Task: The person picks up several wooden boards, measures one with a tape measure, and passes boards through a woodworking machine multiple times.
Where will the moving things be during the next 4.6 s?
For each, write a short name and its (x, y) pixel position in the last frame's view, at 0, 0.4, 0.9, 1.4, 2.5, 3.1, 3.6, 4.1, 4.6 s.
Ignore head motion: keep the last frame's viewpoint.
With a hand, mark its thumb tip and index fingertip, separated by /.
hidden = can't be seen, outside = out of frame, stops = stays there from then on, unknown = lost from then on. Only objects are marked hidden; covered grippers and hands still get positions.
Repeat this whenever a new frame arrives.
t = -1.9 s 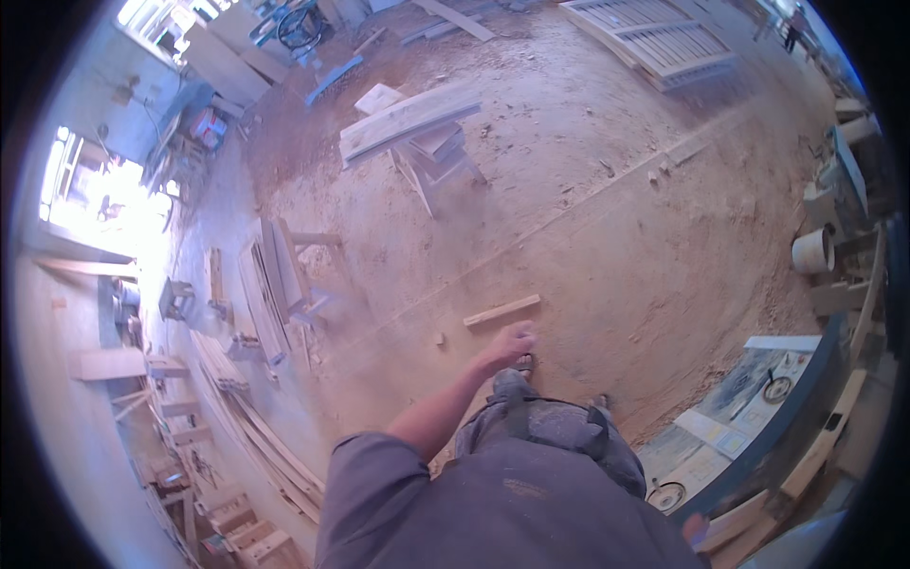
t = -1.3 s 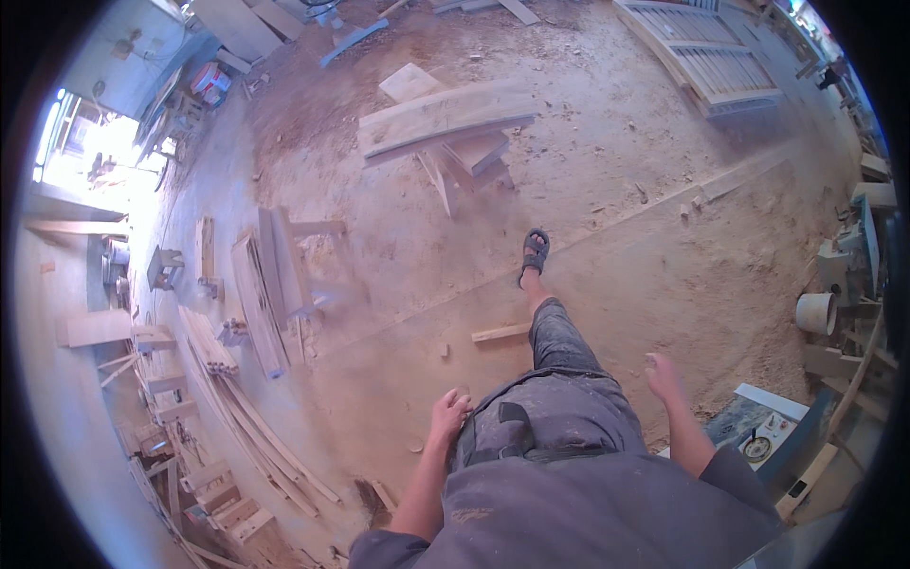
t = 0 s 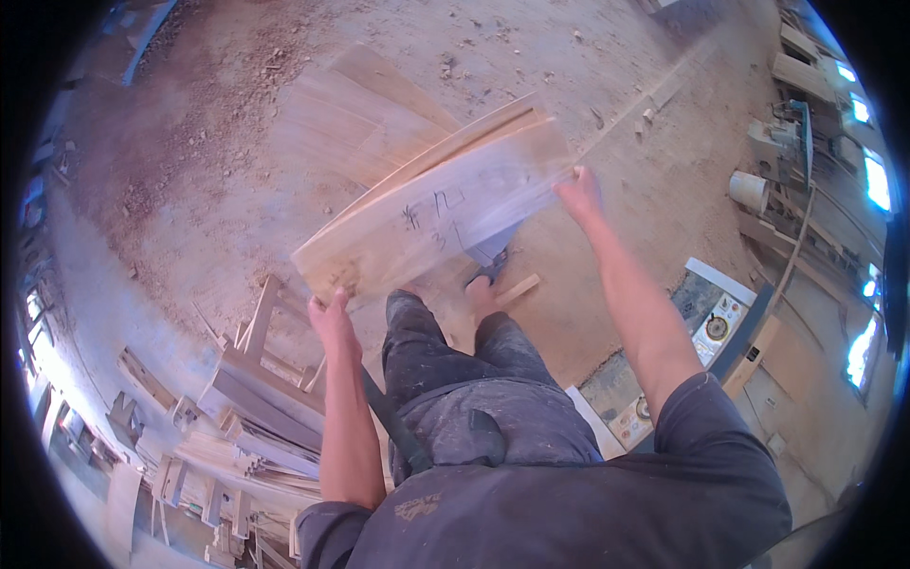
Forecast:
wooden board with handwritten characters: (434, 213) (443, 269) (555, 322) (597, 384) (667, 406) (671, 405) stops
left hand: (342, 290)/(330, 283) (312, 310)/(318, 306) (459, 281)/(458, 278) (658, 322)/(655, 321) (711, 384)/(709, 378) (704, 389)/(708, 386) (705, 393)/(709, 387) stops
right hand: (555, 183)/(569, 171) (563, 251)/(565, 247) (609, 382)/(611, 376) (557, 448)/(558, 445) (628, 448)/(625, 446) (638, 444)/(628, 451) (640, 447)/(630, 456) stops

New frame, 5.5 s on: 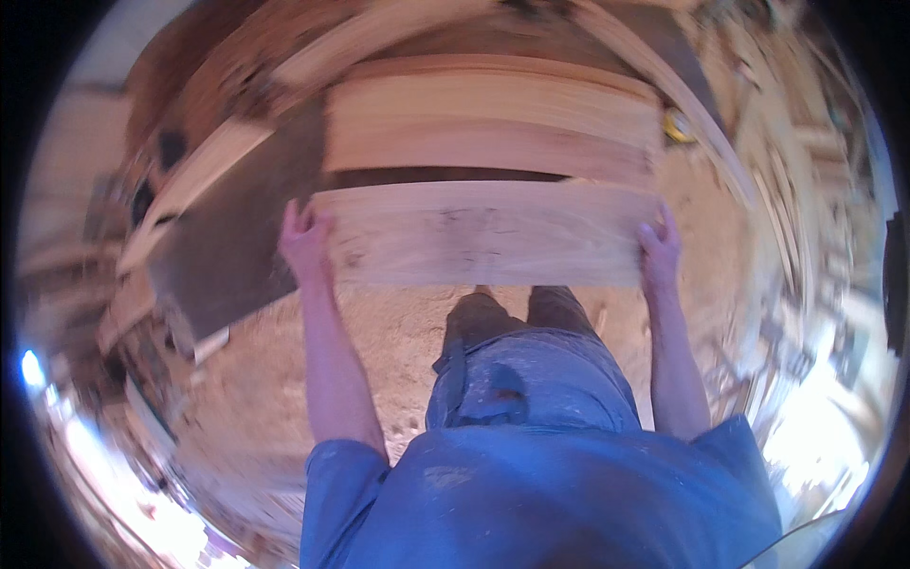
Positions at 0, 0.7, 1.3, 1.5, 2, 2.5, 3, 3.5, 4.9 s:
wooden board with handwritten characters: (486, 233) (284, 317) (296, 275) (272, 275) (268, 269) (245, 282) (238, 288) (229, 293) (260, 342)
left hand: (324, 215)/(295, 203) (324, 414)/(329, 397) (317, 390)/(323, 377) (307, 386)/(315, 375) (315, 380)/(323, 368) (286, 387)/(297, 375) (278, 388)/(288, 378) (270, 392)/(283, 382) (365, 399)/(368, 385)
right hand: (640, 229)/(651, 204) (270, 286)/(247, 278) (318, 274)/(295, 271) (262, 250)/(245, 240) (245, 251)/(223, 235) (222, 269)/(201, 252) (215, 277)/(195, 257) (205, 285)/(185, 265) (280, 374)/(278, 359)

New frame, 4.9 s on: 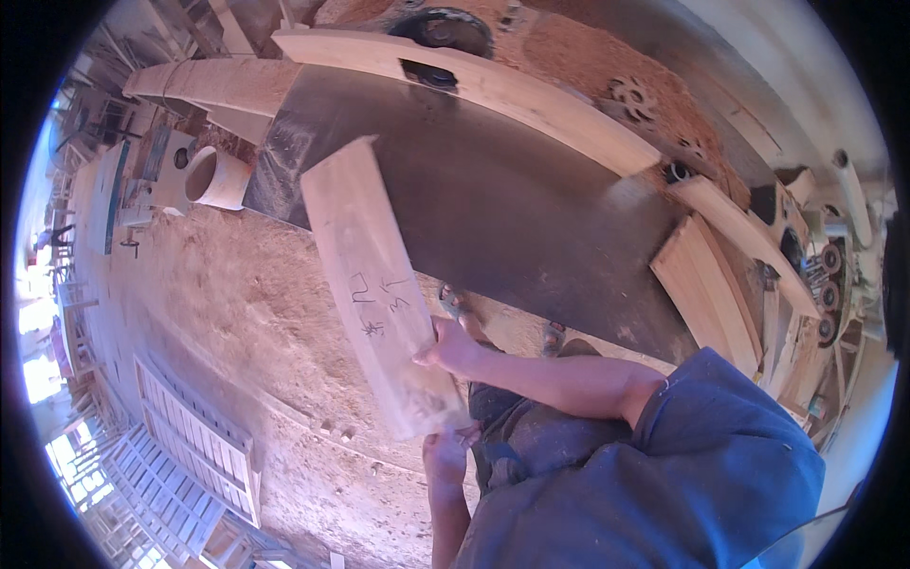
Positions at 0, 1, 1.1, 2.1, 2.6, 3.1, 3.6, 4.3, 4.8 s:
wooden board with handwritten characters: (377, 292) (465, 260) (464, 246) (412, 213) (384, 201) (358, 191) (351, 246) (591, 340) (594, 308)
left hand: (449, 428)/(449, 413) (397, 384)/(404, 374) (399, 369)/(403, 361) (342, 344)/(354, 347) (316, 328)/(328, 330) (294, 315)/(306, 316) (344, 387)/(355, 374) (577, 382)/(566, 354) (565, 346)/(560, 333)
right hand: (413, 358)/(410, 336) (477, 236)/(468, 204) (473, 218)/(468, 182) (414, 203)/(414, 153) (384, 192)/(386, 143) (355, 181)/(357, 134) (385, 295)/(388, 256) (683, 354)/(694, 338) (747, 386)/(756, 365)

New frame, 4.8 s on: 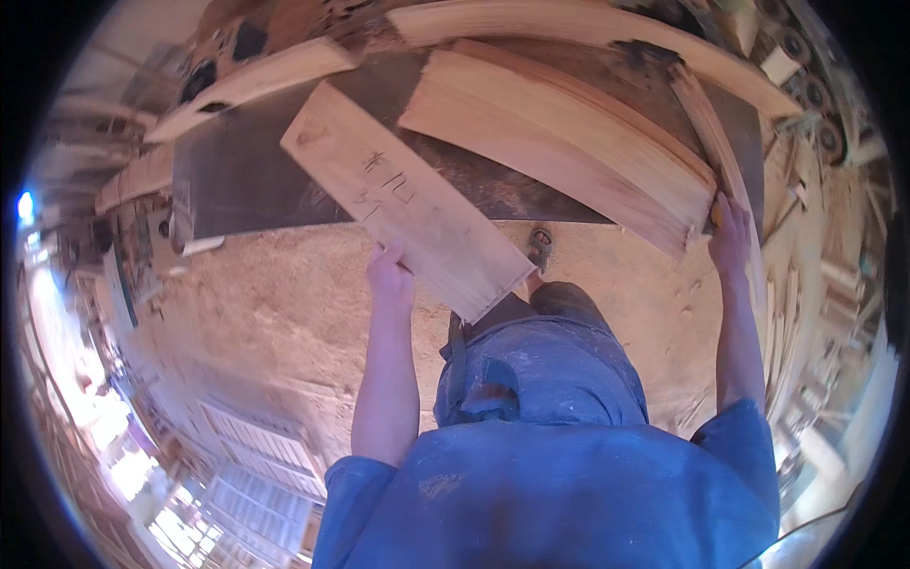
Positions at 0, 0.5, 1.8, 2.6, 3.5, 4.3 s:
wooden board with handwritten characters: (402, 196) (385, 199) (385, 199) (410, 208) (404, 215) (466, 187)
yellow tape measure: (718, 213) (511, 231) (442, 252) (459, 175) (458, 192) (703, 224)
left hand: (398, 244)/(394, 233) (499, 238)/(498, 218) (448, 264)/(432, 246) (424, 261)/(394, 254) (405, 265)/(399, 252) (491, 241)/(486, 231)
right hand: (724, 228)/(723, 193) (541, 228)/(542, 205) (459, 266)/(454, 237) (484, 160)/(476, 159) (480, 181)/(475, 181) (698, 201)/(695, 203)

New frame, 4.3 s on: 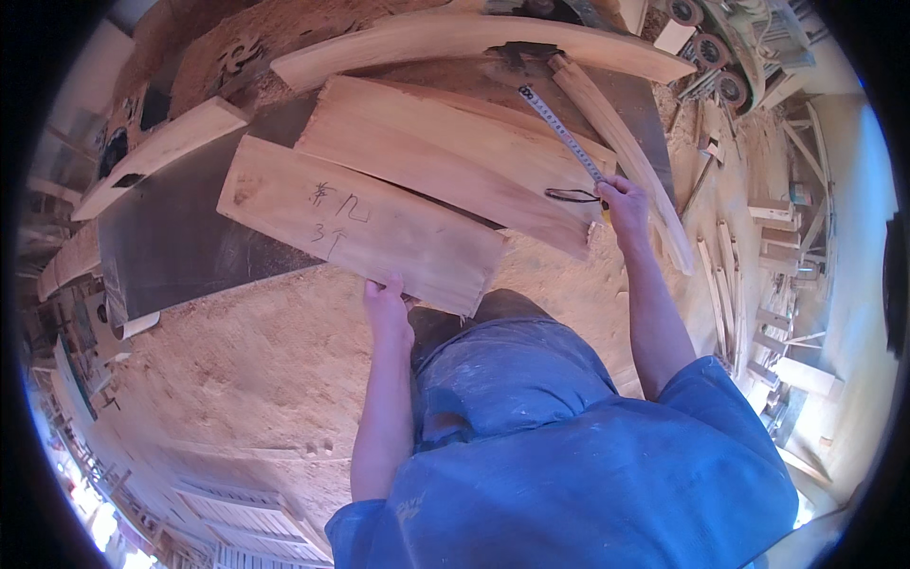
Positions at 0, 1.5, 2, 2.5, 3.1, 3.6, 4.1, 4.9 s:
wooden board with handwritten characters: (360, 223) (354, 203) stops
wooden board with one carved face: hidden hidden hidden (537, 549) (537, 549) (534, 549) (535, 557) (472, 559)
yellow tape measure: (604, 208) (555, 153) hidden hidden hidden hidden hidden (562, 167)
left hand: (393, 272)/(388, 263) (401, 440)/(396, 433) (513, 465)/(505, 462) (567, 432)/(559, 434) (572, 452)/(570, 451) (554, 517)/(548, 528) (558, 535)/(549, 540) (507, 545)/(493, 541)
right hand: (599, 187)/(596, 189) (536, 121)/(541, 111) (525, 151)/(528, 127) (507, 147)/(504, 137) (421, 194)/(412, 182) (522, 377)/(521, 370) (522, 468)/(512, 461) (463, 535)/(454, 530)

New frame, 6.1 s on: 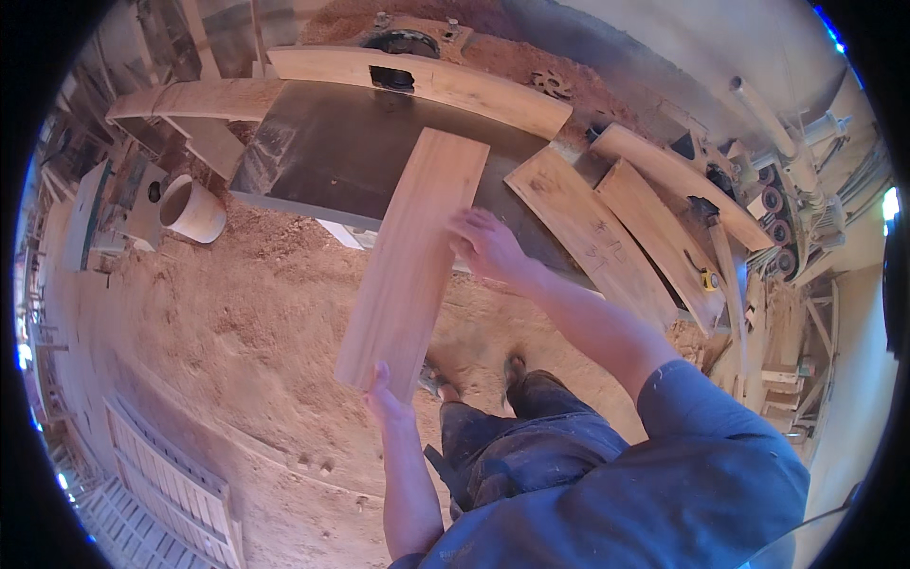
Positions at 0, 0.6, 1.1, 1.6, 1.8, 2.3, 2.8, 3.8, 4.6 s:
wooden board with one carved face: (411, 259) (414, 197) (396, 193) (379, 190) (372, 189) (358, 186) (339, 180) (341, 239) (407, 221)
left hand: (381, 361)/(372, 356) (361, 310)/(362, 319) (340, 311)/(345, 326) (323, 307)/(328, 322) (316, 304)/(322, 319) (298, 297)/(305, 313) (281, 288)/(288, 306) (386, 388)/(383, 380) (342, 342)/(344, 345)
right hand: (456, 244)/(453, 224) (418, 183)/(415, 150) (402, 178)/(400, 144) (384, 175)/(382, 142) (377, 173)/(376, 139) (358, 169)/(358, 135) (340, 164)/(341, 131) (372, 283)/(368, 263) (407, 191)/(398, 173)

